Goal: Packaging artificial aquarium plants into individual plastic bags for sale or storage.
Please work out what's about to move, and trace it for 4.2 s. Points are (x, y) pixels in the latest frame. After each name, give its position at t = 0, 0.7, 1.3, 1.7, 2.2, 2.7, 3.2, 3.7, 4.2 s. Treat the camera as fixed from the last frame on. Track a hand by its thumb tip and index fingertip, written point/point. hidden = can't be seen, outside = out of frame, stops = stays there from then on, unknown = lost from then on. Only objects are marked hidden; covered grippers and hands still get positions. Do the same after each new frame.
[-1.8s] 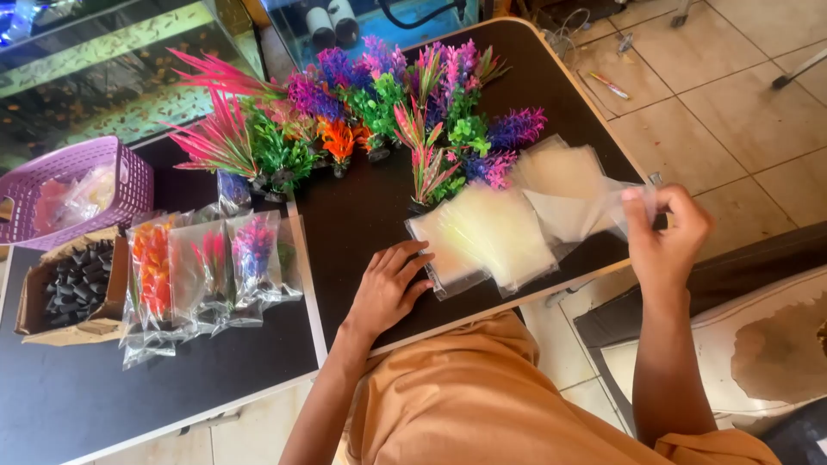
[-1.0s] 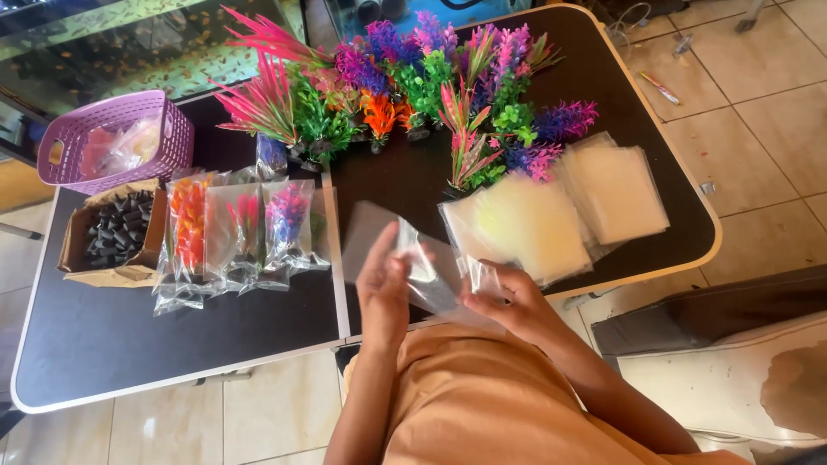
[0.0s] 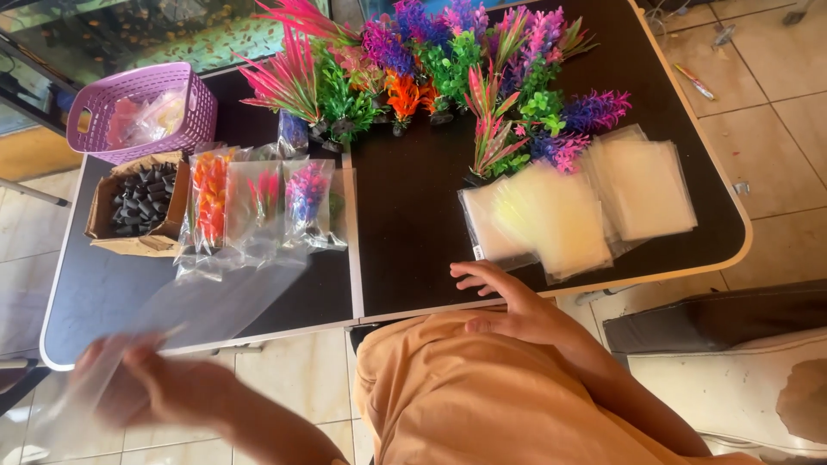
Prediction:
clear plastic bag: (181, 329) (363, 279) (355, 279) (360, 278) (365, 275) (364, 275) (365, 275) (361, 279) (338, 292)
left hand: (134, 337)/(95, 353) (446, 265)/(440, 259) (422, 252)/(426, 256) (425, 254)/(430, 259) (437, 256)/(436, 250) (440, 259)/(440, 244) (441, 269)/(447, 247) (441, 284)/(444, 253) (416, 306)/(413, 249)
right hand: (464, 327)/(451, 269) (466, 302)/(458, 264) (446, 263)/(438, 244) (452, 260)/(449, 258) (454, 260)/(457, 267) (447, 273)/(441, 258) (442, 282)/(441, 265) (432, 319)/(425, 286) (425, 324)/(401, 288)

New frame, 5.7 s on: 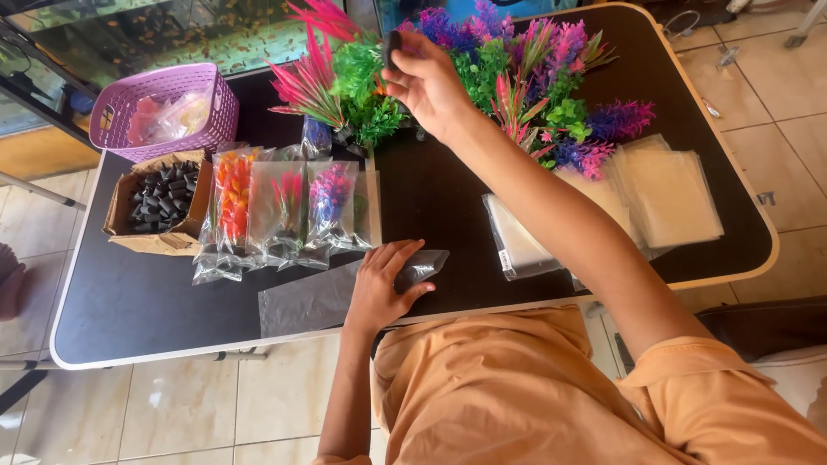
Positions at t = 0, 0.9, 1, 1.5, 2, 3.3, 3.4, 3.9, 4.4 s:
green leafy artificial plant: (363, 67) (439, 179) (438, 181) (438, 192) (452, 198) (491, 250) (490, 252) (475, 261) (478, 266)
left hand: (435, 285)/(422, 243) (440, 285)/(430, 247) (440, 287)/(432, 248) (449, 307)/(435, 247) (442, 304)/(435, 246) (434, 290)/(425, 234) stops
right hand: (389, 65)/(388, 42) (446, 196)/(418, 202) (463, 184)/(419, 189) (466, 189)/(418, 190) (477, 207)/(439, 192) (503, 258)/(495, 236) (503, 262)/(494, 239) (483, 267)/(471, 247) (470, 288)/(451, 244)

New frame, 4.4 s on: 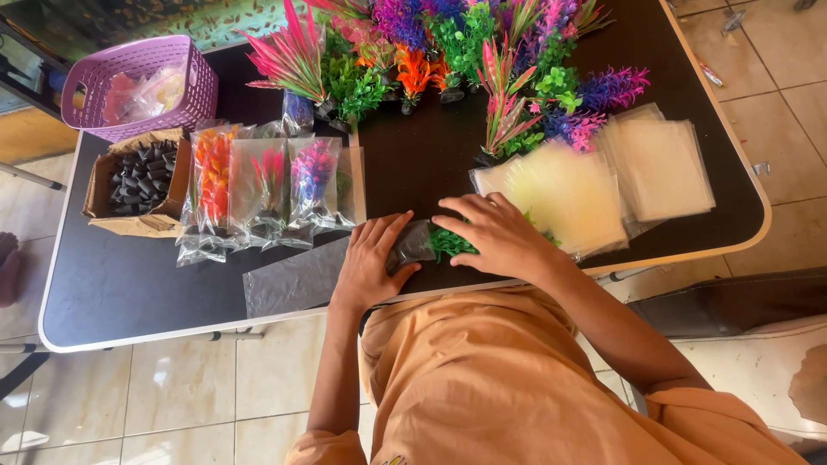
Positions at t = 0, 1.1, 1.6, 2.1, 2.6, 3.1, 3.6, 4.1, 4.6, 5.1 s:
green leafy artificial plant: (460, 240) (452, 238) (445, 235) (445, 235) (447, 237) (446, 240) (439, 243) (444, 240) (437, 242) (431, 244)
left hand: (417, 270)/(412, 213) (414, 268)/(411, 215) (408, 269)/(411, 215) (397, 273)/(412, 218) (404, 272)/(416, 224) (426, 271)/(418, 222) stops
right hand: (452, 263)/(432, 219) (444, 237)/(437, 238) (436, 231)/(433, 225) (441, 233)/(436, 224) (439, 255)/(430, 225) (470, 240)/(456, 226) (454, 244)/(440, 233) (466, 254)/(438, 211) (459, 242)/(450, 228) (451, 242)/(439, 230)

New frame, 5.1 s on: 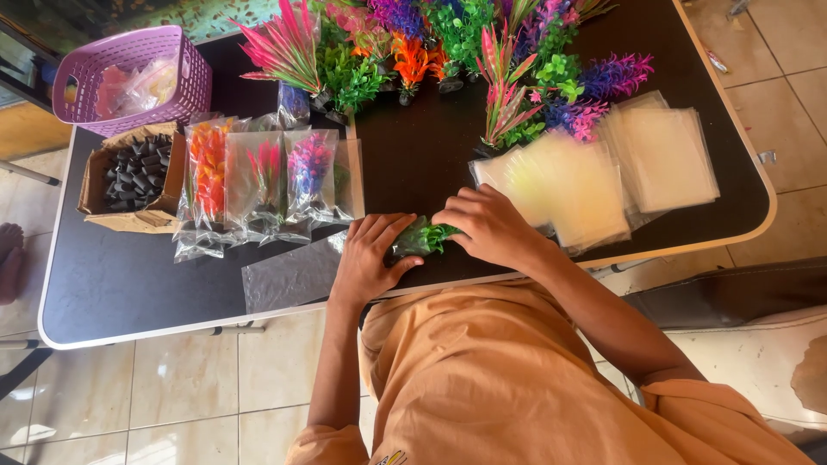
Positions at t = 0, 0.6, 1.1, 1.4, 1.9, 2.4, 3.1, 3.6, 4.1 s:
clear plastic bag: (336, 267) (338, 267) (347, 265) (343, 266) (350, 267) (349, 266) (352, 268) stops
green leafy artificial plant: (430, 238) (422, 241) (429, 241) (431, 240) (428, 247) (427, 245) (408, 252) (404, 251) (385, 258)
left hand: (425, 262)/(415, 218) (427, 262)/(418, 223) (437, 260)/(432, 222) (433, 264)/(428, 222) (443, 263)/(439, 226) (441, 262)/(436, 225) (445, 262)/(442, 226) (441, 260)/(439, 228) (450, 259)/(447, 226)
right hand: (451, 236)/(438, 223) (441, 237)/(430, 227) (447, 247)/(442, 224) (470, 245)/(450, 215) (462, 239)/(454, 234) (453, 248)/(446, 217) (449, 248)/(441, 240) (457, 242)/(453, 239) (445, 245)/(444, 249)

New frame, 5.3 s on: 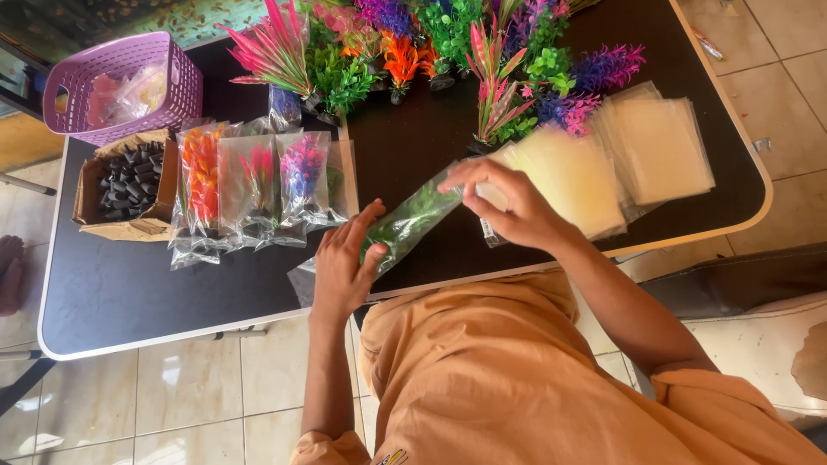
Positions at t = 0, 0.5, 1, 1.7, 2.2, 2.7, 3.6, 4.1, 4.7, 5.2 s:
clear plastic bag: (385, 239) (428, 184) (446, 151) (424, 205) (430, 190) (436, 195) (441, 204) (439, 199) (444, 201) (442, 216)
green leafy artificial plant: (401, 227) (429, 193) (447, 158) (442, 231) (435, 213) (440, 222) (442, 228) (443, 232) stops
left hand: (388, 248)/(381, 204) (399, 254)/(379, 199) (418, 249)/(401, 201) (427, 223)/(414, 195) (426, 205)/(413, 186) (414, 207)/(405, 204) (412, 212)/(415, 214) (403, 210)/(390, 179) (390, 214)/(425, 214) (418, 215)/(426, 213)
right hand: (461, 201)/(460, 202) (402, 118)/(406, 129) (441, 11)/(448, 91) (438, 193)/(434, 173) (459, 184)/(445, 173) (471, 191)/(454, 190) (475, 195)/(466, 191) (493, 187)/(504, 140) (490, 176)/(484, 191) (476, 197)/(470, 196)

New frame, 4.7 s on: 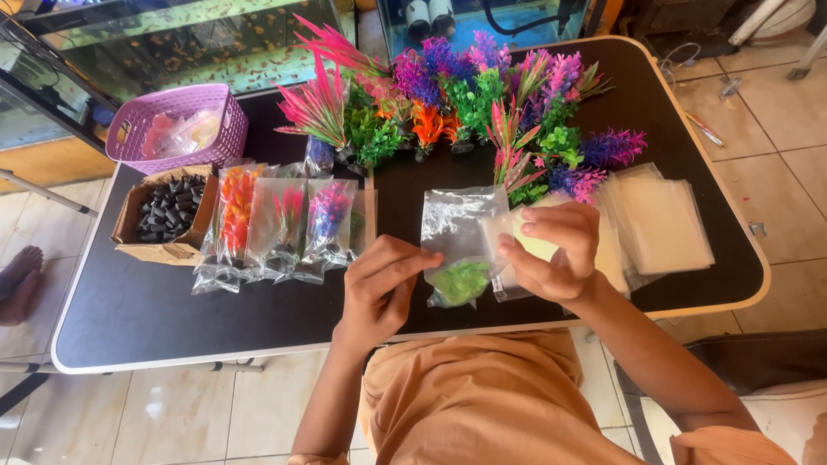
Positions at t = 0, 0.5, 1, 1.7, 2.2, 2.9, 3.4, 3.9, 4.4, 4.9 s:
clear plastic bag: (461, 251) (459, 263) (459, 276) (458, 272) (458, 268) (422, 299) (422, 298) (420, 304) (414, 298) (410, 295)
green leafy artificial plant: (459, 280) (459, 280) (461, 280) (459, 274) (460, 267) (419, 300) (413, 298) (407, 303) (405, 299) (404, 296)
left hand: (412, 257)/(444, 260) (438, 260)/(445, 260) (437, 257)/(442, 256) (437, 282)/(438, 225) (446, 246)/(443, 234) (366, 289)/(359, 255) (365, 301)/(369, 264) (371, 342)/(365, 286) (375, 335)/(365, 273) (372, 312)/(353, 265)
right hand: (504, 232)/(498, 245) (491, 249)/(485, 248) (493, 248)/(487, 244) (488, 256)/(478, 241) (478, 241)/(470, 228) (367, 264)/(358, 246) (415, 331)/(387, 293) (414, 334)/(385, 300) (428, 332)/(395, 296) (424, 313)/(397, 304)

